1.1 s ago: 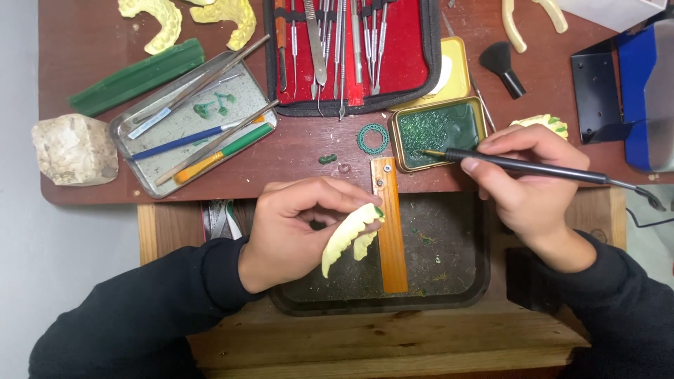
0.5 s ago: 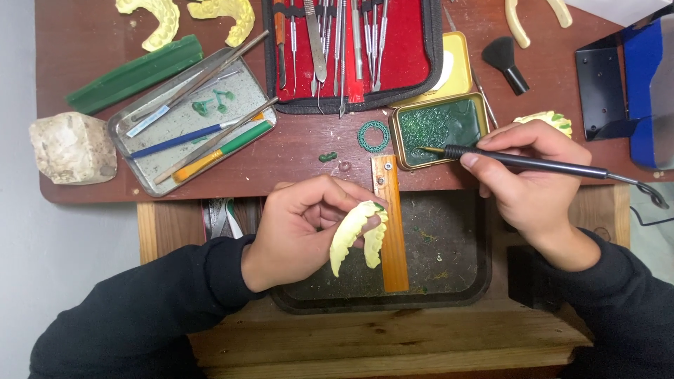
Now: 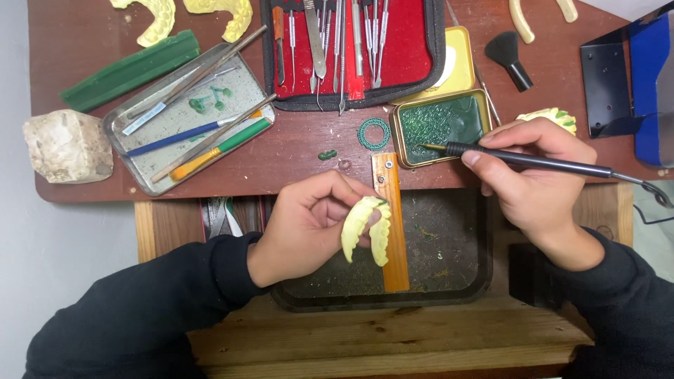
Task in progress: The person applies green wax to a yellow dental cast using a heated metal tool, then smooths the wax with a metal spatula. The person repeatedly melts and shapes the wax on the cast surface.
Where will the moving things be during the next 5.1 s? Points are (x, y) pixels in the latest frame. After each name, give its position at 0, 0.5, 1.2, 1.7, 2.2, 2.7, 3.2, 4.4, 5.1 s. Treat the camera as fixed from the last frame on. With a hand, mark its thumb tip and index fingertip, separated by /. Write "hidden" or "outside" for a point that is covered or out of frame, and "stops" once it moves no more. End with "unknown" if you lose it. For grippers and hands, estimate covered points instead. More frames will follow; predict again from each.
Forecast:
yellow dental cast: (366, 208) (372, 207) (379, 207) (384, 214) (384, 215) (388, 222) stops
black electric wax pen: (520, 159) (501, 194) (500, 192) (505, 192) (503, 193) (496, 204) stops
left hand: (375, 223)/(362, 214) (379, 222)/(364, 217) (382, 224)/(373, 186) (380, 223)/(380, 201) (377, 221)/(380, 204) (389, 242)/(379, 216) stops
right hand: (469, 147)/(489, 146) (465, 205)/(478, 184) (469, 206)/(481, 184) (473, 204)/(483, 183) (470, 210)/(483, 186) (461, 222)/(476, 195) (455, 221)/(469, 197) stops

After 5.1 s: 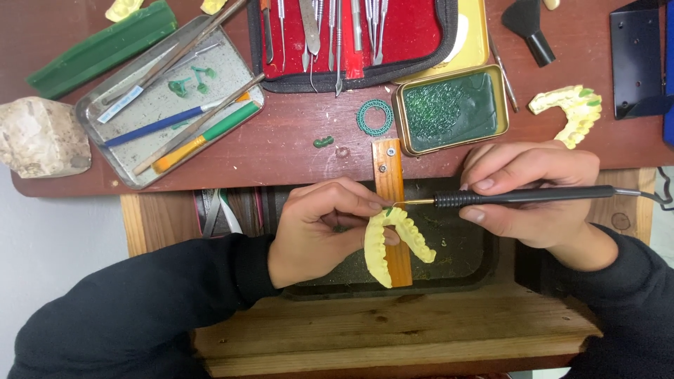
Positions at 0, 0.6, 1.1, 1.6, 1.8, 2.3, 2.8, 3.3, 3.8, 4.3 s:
yellow dental cast: (390, 217) (389, 217) (390, 217) (389, 218) (389, 217) (389, 218) (389, 218) (389, 218) (380, 222) (378, 229)
black electric wax pen: (507, 197) (506, 196) (506, 196) (508, 195) (506, 196) (507, 196) (509, 194) (515, 191) (537, 177) (535, 175)
left hand: (391, 243)/(377, 215) (391, 241)/(376, 215) (390, 242)/(376, 215) (390, 241)/(375, 216) (390, 242)/(375, 216) (389, 241)/(375, 215) (390, 240)/(376, 215) (389, 241)/(376, 214) (373, 241)/(368, 209) (365, 232)/(381, 212)
right hand: (463, 212)/(479, 189) (463, 212)/(480, 189) (464, 212)/(480, 189) (465, 211)/(482, 189) (464, 212)/(481, 189) (465, 212)/(482, 189) (465, 210)/(482, 187) (475, 207)/(490, 183) (506, 192)/(519, 167) (505, 192)/(519, 166)

